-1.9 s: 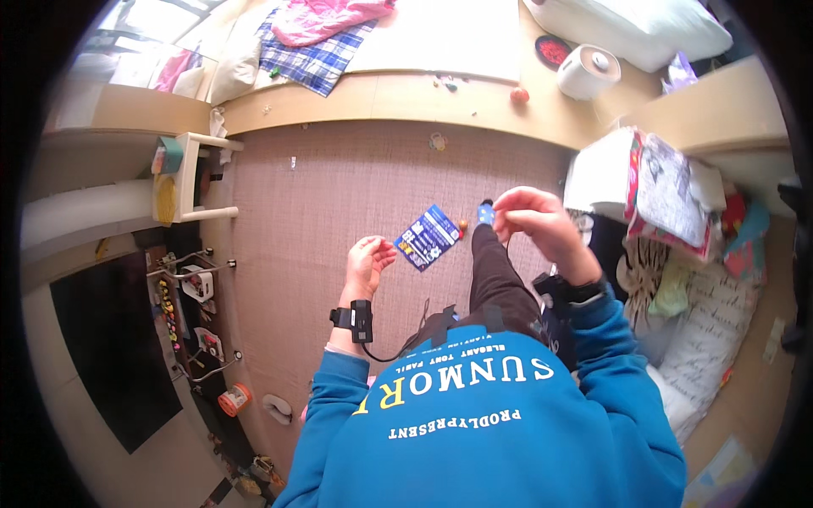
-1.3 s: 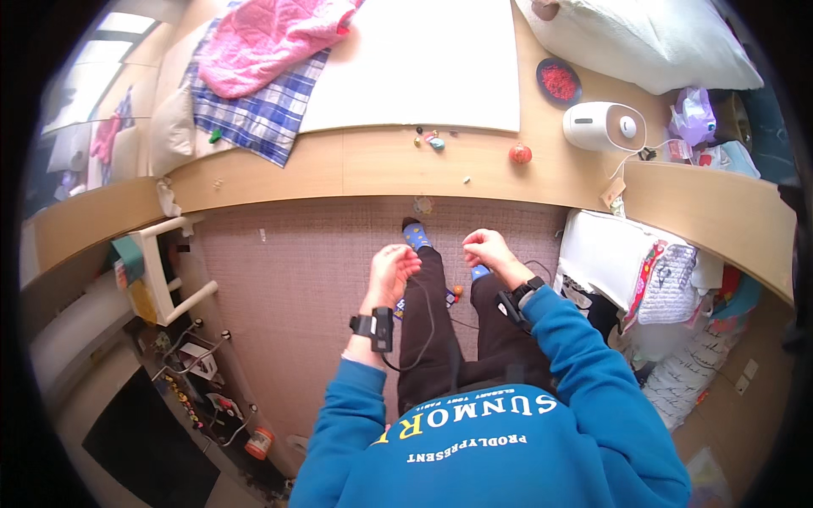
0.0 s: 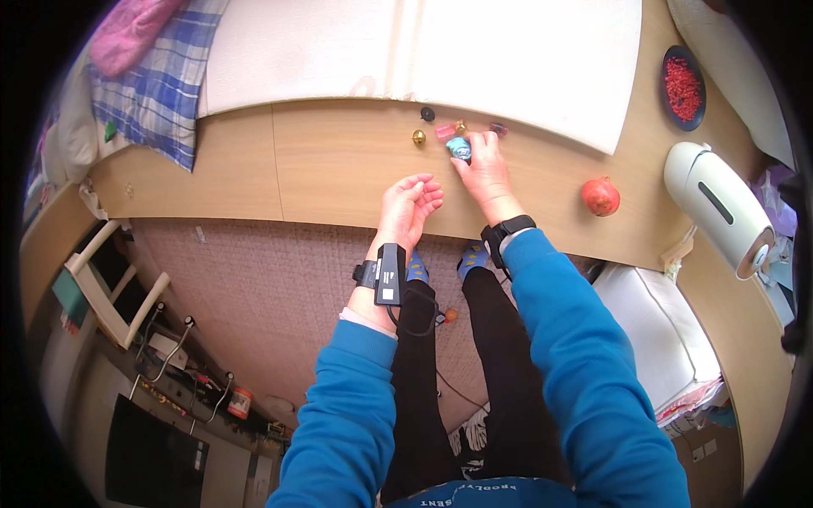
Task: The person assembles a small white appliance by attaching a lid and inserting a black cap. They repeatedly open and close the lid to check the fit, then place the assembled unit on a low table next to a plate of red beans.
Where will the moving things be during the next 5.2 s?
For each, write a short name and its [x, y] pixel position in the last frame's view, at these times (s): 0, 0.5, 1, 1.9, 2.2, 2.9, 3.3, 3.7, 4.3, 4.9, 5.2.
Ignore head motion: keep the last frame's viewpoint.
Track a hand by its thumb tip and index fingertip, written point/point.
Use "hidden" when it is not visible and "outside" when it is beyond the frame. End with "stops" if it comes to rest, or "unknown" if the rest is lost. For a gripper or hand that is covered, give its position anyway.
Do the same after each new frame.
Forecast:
teal swirled toy: [459, 149] [411, 187] hidden hidden [436, 160] [431, 275] [307, 412] [319, 486] outside [140, 410] [132, 340]
small gold bell: [418, 137] [418, 137] [415, 137] [414, 111] [394, 166] [353, 301] [332, 389] hidden hidden hidden [135, 327]
small pink and gold trinket: [448, 131] [448, 131] [479, 146] hidden hidden hidden [325, 390] hidden hidden hidden [137, 328]
small dark purple trinket: [498, 128] [498, 128] [498, 128] [484, 125] [474, 140] hidden hidden hidden hidden hidden hidden
left hand: [418, 176]/[429, 178] [407, 156]/[413, 165] [423, 135]/[411, 131] [431, 106]/[414, 103] [434, 128]/[430, 135] [424, 245]/[437, 243] [304, 374]/[319, 379] [312, 462]/[320, 466] [284, 499]/[285, 499] [150, 395]/[146, 396] [139, 327]/[137, 325]
right hand: [457, 157]/[466, 138] [464, 148]/[463, 117] [473, 146]/[483, 139] [476, 128]/[490, 120] [463, 143]/[476, 136] [478, 286]/[464, 264] [435, 365]/[421, 361] [318, 424]/[307, 415] [245, 442]/[245, 436] [145, 296]/[149, 293] [184, 227]/[183, 218]

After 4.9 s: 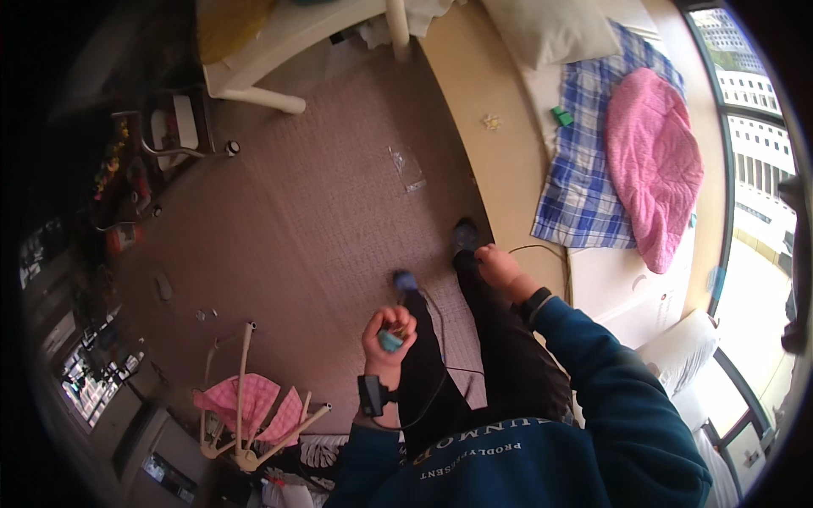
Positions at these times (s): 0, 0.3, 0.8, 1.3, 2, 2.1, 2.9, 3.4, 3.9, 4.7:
teal swirled toy: [390, 340] [405, 241] [412, 223] [424, 203] [409, 212] [395, 223] [260, 242] [280, 1] outside outside
small gold bell: hidden [417, 232] [421, 220] [433, 199] [418, 205] [407, 217] hidden hidden hidden hidden
small pink and gold trinket: hidden [410, 231] [417, 217] [428, 196] hidden hidden hidden hidden hidden hidden
green toy block: [561, 116] [561, 116] [561, 116] [561, 116] [586, 134] [591, 133] [279, 192] outside outside outside
small white and orange toy: hidden [473, 176] [500, 154] [529, 132] [534, 121] stops
left hand: [375, 316]/[389, 321] [400, 224]/[410, 227] [407, 211]/[415, 214] [419, 188]/[425, 190] [404, 194]/[414, 200] [389, 203]/[402, 211] [248, 202]/[263, 202] outside outside outside
right hand: [483, 265]/[478, 262] [463, 214]/[464, 204] [465, 190]/[467, 188] [518, 144]/[524, 128] [575, 136]/[587, 130] [574, 136]/[586, 131] [281, 219]/[286, 180] outside outside outside

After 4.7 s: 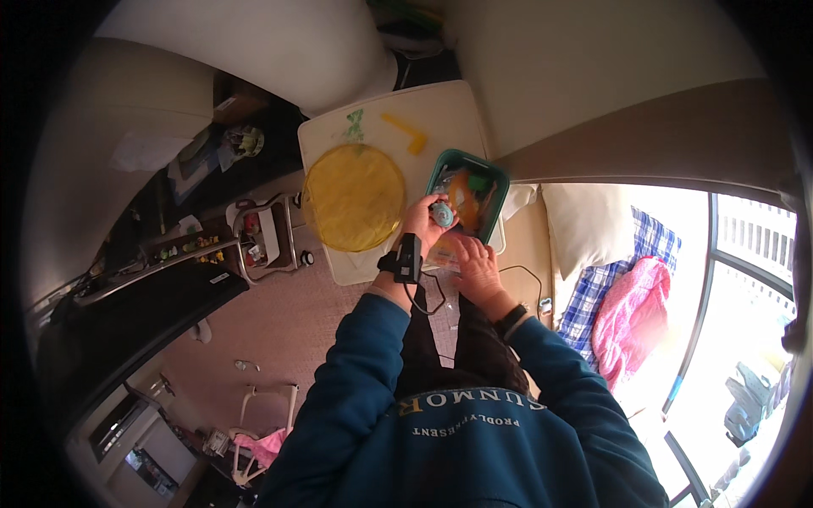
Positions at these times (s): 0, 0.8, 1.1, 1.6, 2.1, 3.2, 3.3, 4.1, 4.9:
yellow faceted round tray: [353, 197] [353, 197] [353, 197] [356, 197] [342, 195] [343, 280] [343, 281] [430, 288] [498, 445]
green plastic basket: [466, 197] [466, 197] [466, 197] [469, 201] [466, 137] [442, 132] [441, 132] [434, 124] [434, 124]
clear box of colorful beads: [448, 253] [456, 210] [460, 211] [467, 201] [464, 140] [440, 137] [439, 136] [441, 141] hidden
left hand: [436, 194]/[443, 196] [357, 255]/[368, 252] [345, 267]/[350, 266] [341, 243]/[343, 250] [323, 229]/[327, 218] [325, 339]/[324, 319] [326, 339]/[325, 318] [358, 312]/[375, 286] [487, 430]/[500, 424]
right hand: [459, 270]/[457, 239] [467, 201]/[469, 185] [492, 226]/[509, 200] [492, 235]/[492, 222] [495, 161]/[498, 148] [480, 149]/[482, 139] [480, 147]/[481, 142] [488, 326]/[488, 310] [466, 474]/[473, 466]

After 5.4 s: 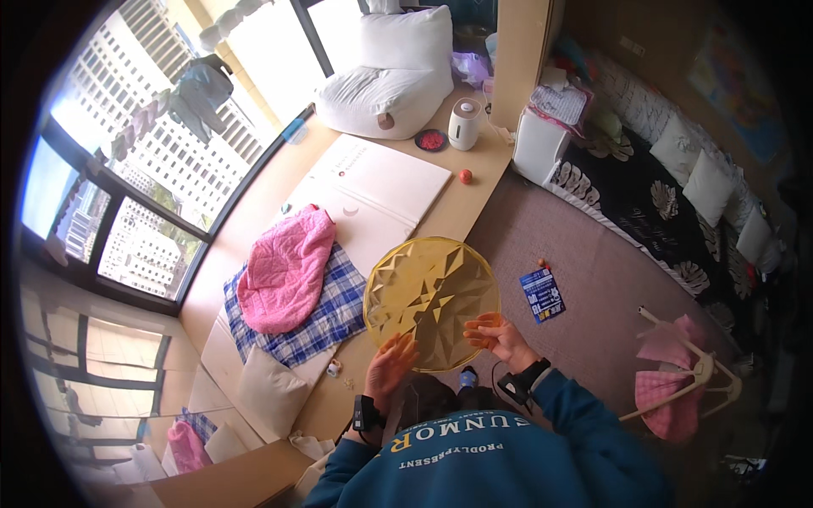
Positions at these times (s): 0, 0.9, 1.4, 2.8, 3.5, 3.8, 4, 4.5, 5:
yellow faceted round tray: [431, 304] [451, 158] [435, 124] [397, 61] [415, 62] [407, 69] [396, 72] [378, 89] [373, 97]
left hand: [390, 351]/[397, 333] [428, 191]/[430, 183] [434, 146]/[426, 143] [399, 63]/[391, 68] [428, 59]/[417, 66] [423, 68]/[412, 76] [414, 73]/[402, 80] [397, 92]/[385, 98] [394, 98]/[382, 106]
right hand: [481, 328]/[479, 318] [506, 185]/[501, 185] [505, 122]/[502, 125] [487, 58]/[486, 61] [509, 52]/[508, 55] [502, 42]/[503, 44] [516, 36]/[519, 39] [537, 13]/[540, 15] [522, 1]/[533, 7]

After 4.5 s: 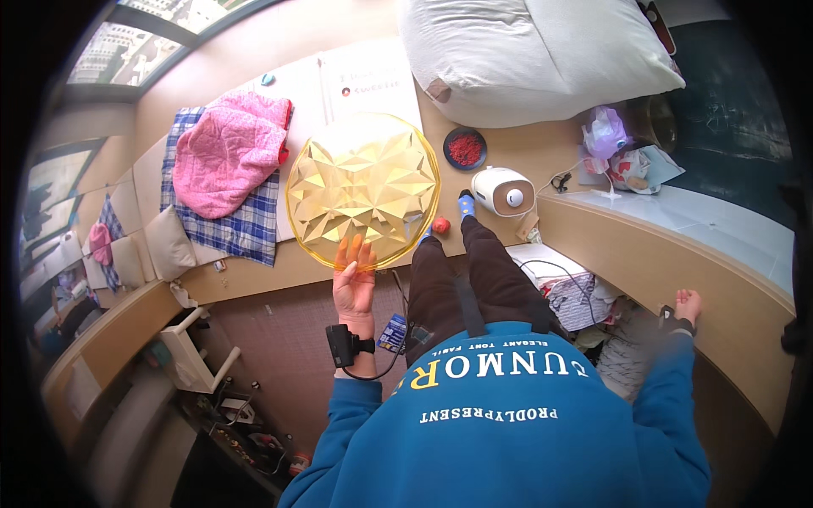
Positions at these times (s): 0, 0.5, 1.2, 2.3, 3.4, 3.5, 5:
yellow faceted round tray: [363, 193] [341, 201] [358, 189] [542, 106] [693, 159] [693, 156] [668, 124]
left hand: [355, 265]/[344, 238] [342, 271]/[331, 246] [351, 263]/[341, 236] [496, 153]/[488, 125] [669, 145]/[671, 143] [669, 141]/[671, 141] [643, 113]/[645, 112]
right hand: [689, 289]/[689, 290] [707, 271]/[702, 280] [704, 266]/[695, 280] [620, 243]/[616, 243] [677, 191]/[679, 189] [679, 185]/[680, 184] [659, 139]/[654, 139]

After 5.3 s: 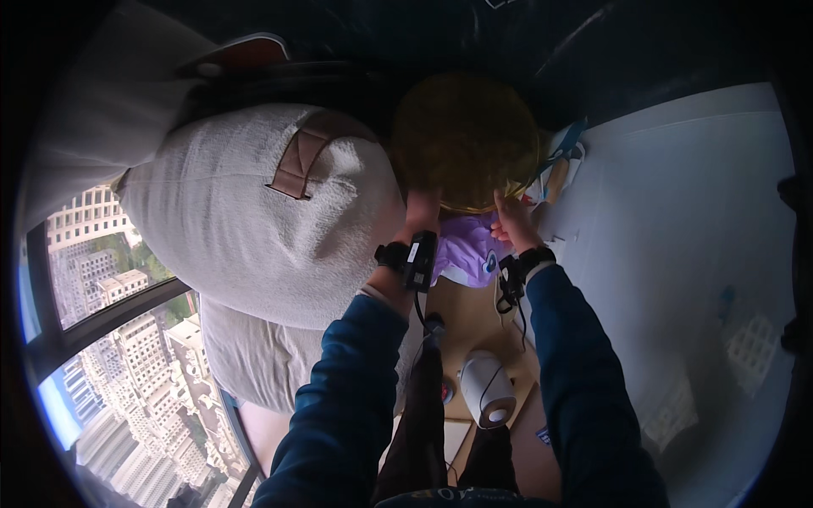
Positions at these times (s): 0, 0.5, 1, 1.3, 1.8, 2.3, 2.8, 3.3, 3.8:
yellow faceted round tray: [466, 142] [466, 143] [430, 172] [430, 172] [430, 172] [430, 172] [430, 172] hidden hidden
white power cord with plug: [549, 243] [549, 243] [549, 243] [545, 239] [524, 245] [497, 330] [487, 335] stops
left hand: [434, 209]/[436, 192] [428, 204]/[430, 197] [480, 339]/[486, 329] [481, 345]/[486, 339] [474, 338]/[480, 333] [470, 333]/[474, 327] [466, 359]/[463, 352] [469, 368]/[462, 366] [473, 366]/[464, 363]
right hand: [497, 190]/[498, 208] [501, 190]/[496, 204] [544, 260]/[537, 263] [555, 236]/[547, 236] [529, 237]/[524, 235] [506, 338]/[509, 337] [516, 397]/[517, 395] [515, 392]/[501, 395] [511, 394]/[499, 396]

